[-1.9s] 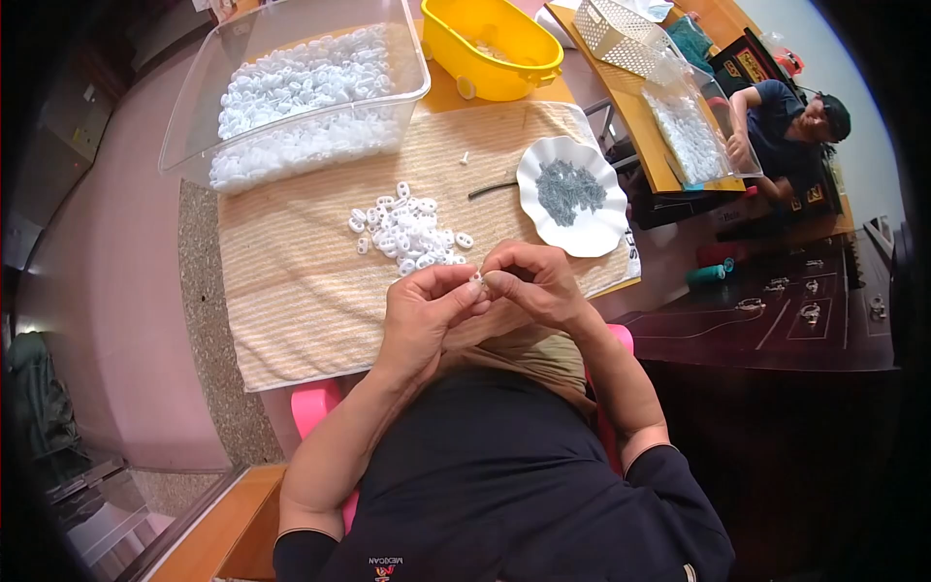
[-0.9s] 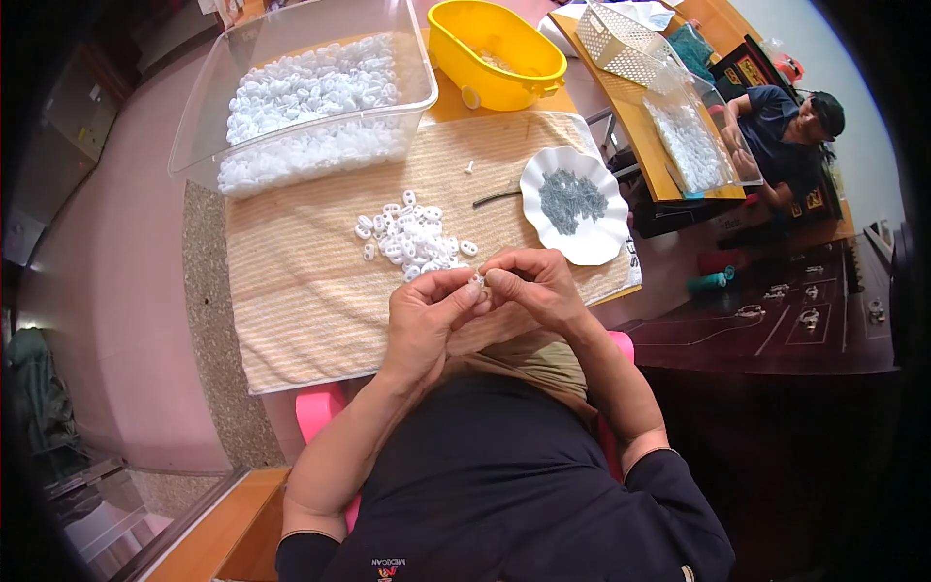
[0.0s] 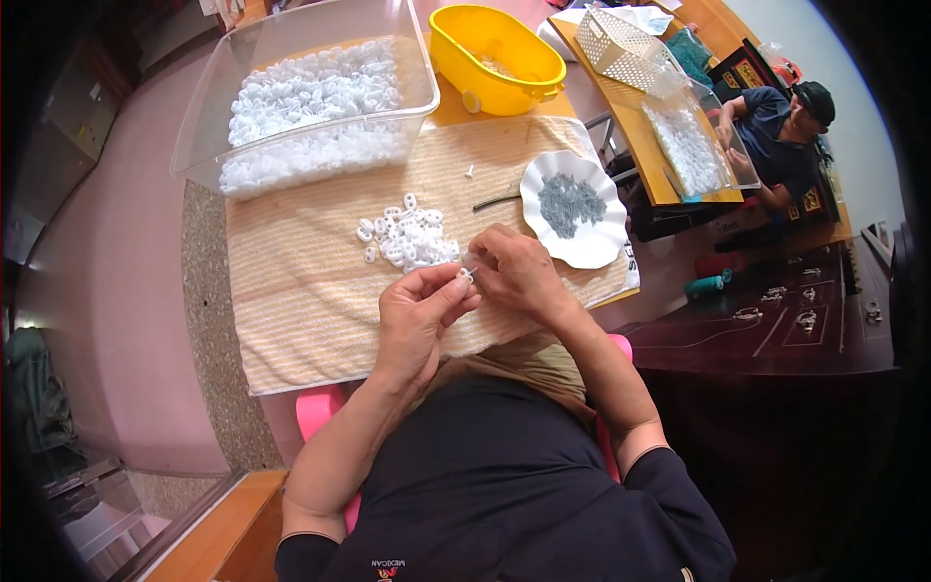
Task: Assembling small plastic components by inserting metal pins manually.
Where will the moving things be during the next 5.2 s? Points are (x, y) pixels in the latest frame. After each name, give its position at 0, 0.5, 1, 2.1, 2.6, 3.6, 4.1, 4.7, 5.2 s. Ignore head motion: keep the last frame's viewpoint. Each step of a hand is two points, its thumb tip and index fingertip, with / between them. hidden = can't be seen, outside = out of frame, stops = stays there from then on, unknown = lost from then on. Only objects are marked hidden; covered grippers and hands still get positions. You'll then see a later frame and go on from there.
small white oval plastic piece: (464, 275) (464, 274) (465, 273) hidden (469, 280) (471, 282) (473, 284) stops
right hand: (477, 262)/(479, 250) (507, 258)/(496, 246) (491, 258)/(487, 249) (491, 281)/(477, 258) (493, 281)/(478, 258) (486, 289)/(472, 266) (487, 290)/(473, 270) (492, 289)/(475, 267) (495, 292)/(478, 270)

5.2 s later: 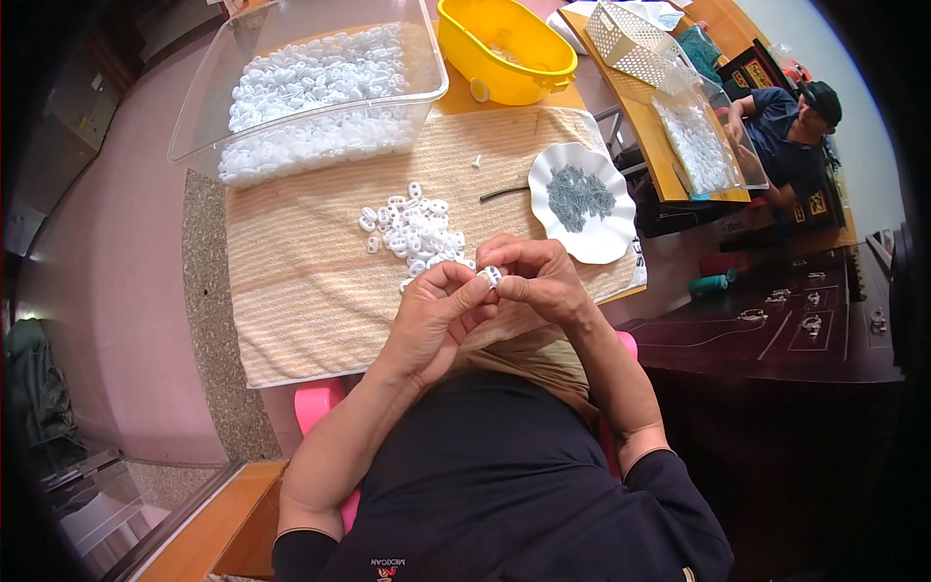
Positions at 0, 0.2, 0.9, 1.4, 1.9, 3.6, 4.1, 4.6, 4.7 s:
small white oval plastic piece: (486, 279) (487, 282) (492, 276) (569, 53) hidden hidden hidden hidden hidden
small white oval plastic cap: (492, 275) (492, 278) (494, 274) (569, 53) hidden hidden hidden hidden hidden
left hand: (480, 280)/(478, 281) (480, 283)/(478, 284) (479, 281)/(476, 280) (492, 289)/(487, 283) (515, 311)/(511, 305) (513, 295)/(508, 298) (491, 276)/(487, 279) (476, 263)/(472, 266) (472, 264)/(479, 265)
right hand: (501, 286)/(484, 263) (498, 293)/(483, 268) (495, 288)/(489, 272) (576, 55)/(579, 39) (494, 217)/(491, 205) (491, 240)/(489, 233) (511, 247)/(508, 244) (499, 271)/(490, 261) (499, 273)/(488, 264)

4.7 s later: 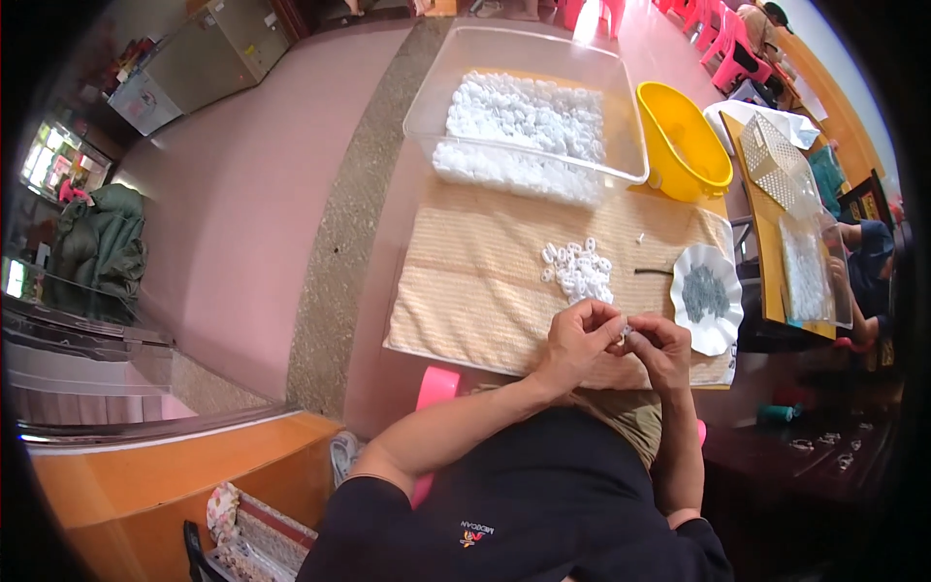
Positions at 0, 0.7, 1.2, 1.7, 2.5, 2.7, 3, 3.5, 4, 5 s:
left hand: (620, 318)/(622, 321) (630, 335)/(630, 332) (619, 341)/(619, 336) (617, 341)/(619, 347) (616, 337)/(618, 333) (612, 337)/(614, 330) (613, 335)/(615, 325) (611, 335)/(613, 324) (621, 339)/(624, 330) (613, 333)/(617, 323)
right hand: (631, 333)/(626, 323) (634, 344)/(630, 334) (615, 356)/(619, 347) (629, 351)/(629, 349) (629, 346)/(623, 346) (648, 329)/(642, 324) (645, 335)/(641, 325) (643, 343)/(640, 333) (659, 344)/(656, 306) (698, 327)/(700, 313)

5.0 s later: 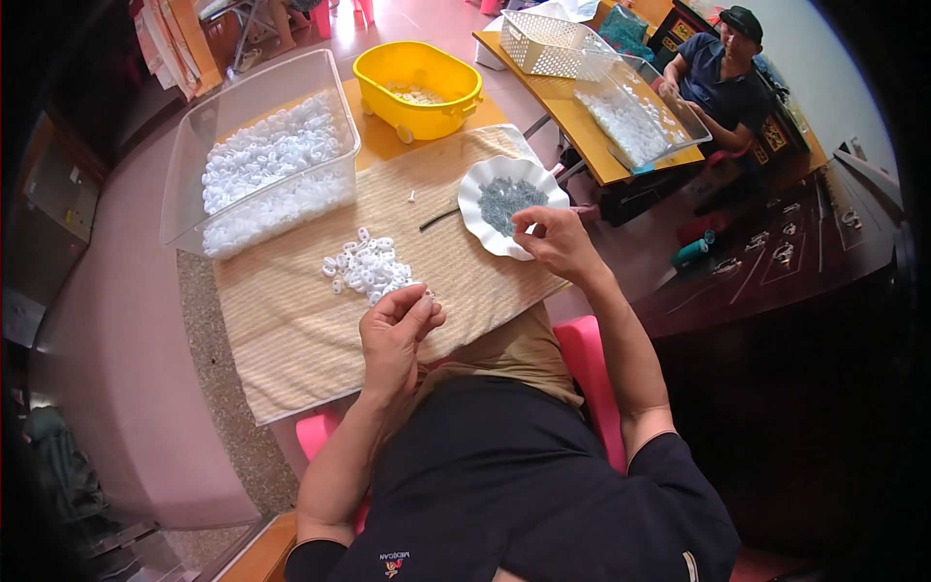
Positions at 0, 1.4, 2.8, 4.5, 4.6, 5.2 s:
right hand: (522, 238)/(516, 224) (514, 230)/(513, 229) (513, 239)/(512, 235) (458, 281)/(457, 283) (455, 283)/(454, 285) (449, 292)/(446, 292)

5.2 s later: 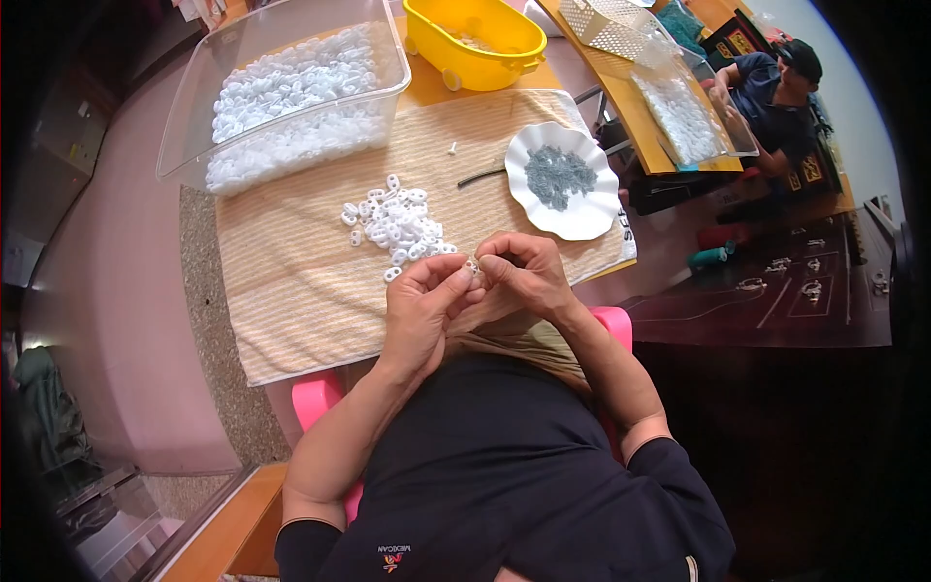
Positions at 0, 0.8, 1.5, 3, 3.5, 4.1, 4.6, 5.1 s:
small white oval plastic piece: (471, 266) (469, 266) hidden (471, 267) (405, 232) (399, 228) (414, 234) (432, 243)
small white oval plastic cap: hidden hidden hidden hidden (449, 263) hidden hidden (465, 237)
right hand: (483, 261)/(478, 260) (479, 265)/(476, 266) (480, 263)/(475, 272) (483, 268)/(478, 270) (484, 251)/(479, 239) (461, 257)/(465, 244) (460, 253)/(462, 240) (471, 242)/(463, 236)

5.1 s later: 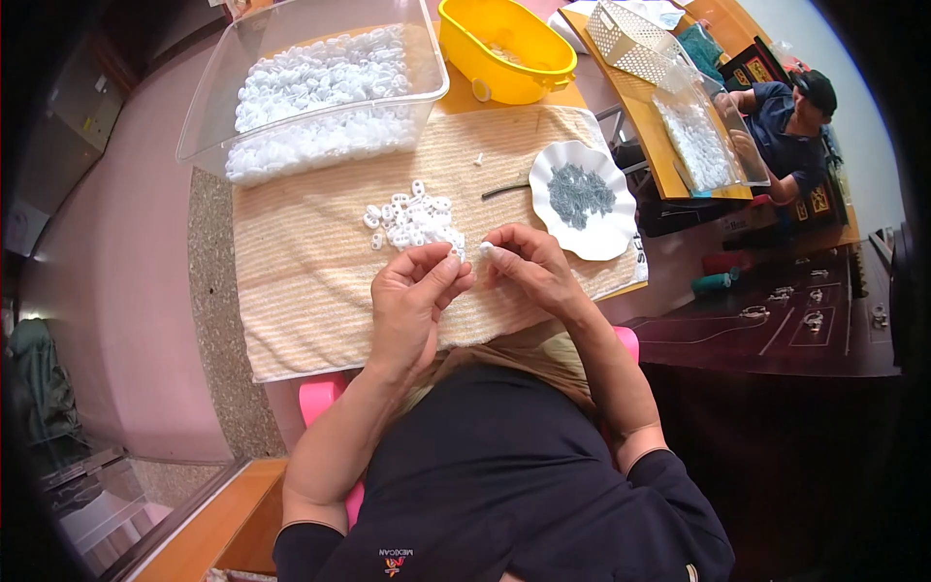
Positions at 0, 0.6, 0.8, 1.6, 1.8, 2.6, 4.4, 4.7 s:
small white oval plastic piece: (455, 253) (462, 258) (463, 258) (462, 259) (463, 259) (463, 260) (469, 263) (471, 266)
left hand: (449, 260)/(449, 249) (456, 266)/(454, 254) (456, 266)/(455, 253) (457, 266)/(456, 254) (458, 266)/(456, 255) (459, 266)/(456, 255) (465, 270)/(464, 258) (467, 272)/(466, 259)
right hand: (492, 254)/(484, 247) (486, 267)/(471, 253) (483, 274)/(469, 254) (505, 259)/(504, 252) (504, 261)/(502, 252) (512, 264)/(504, 253) (496, 267)/(486, 245) (496, 270)/(486, 247)

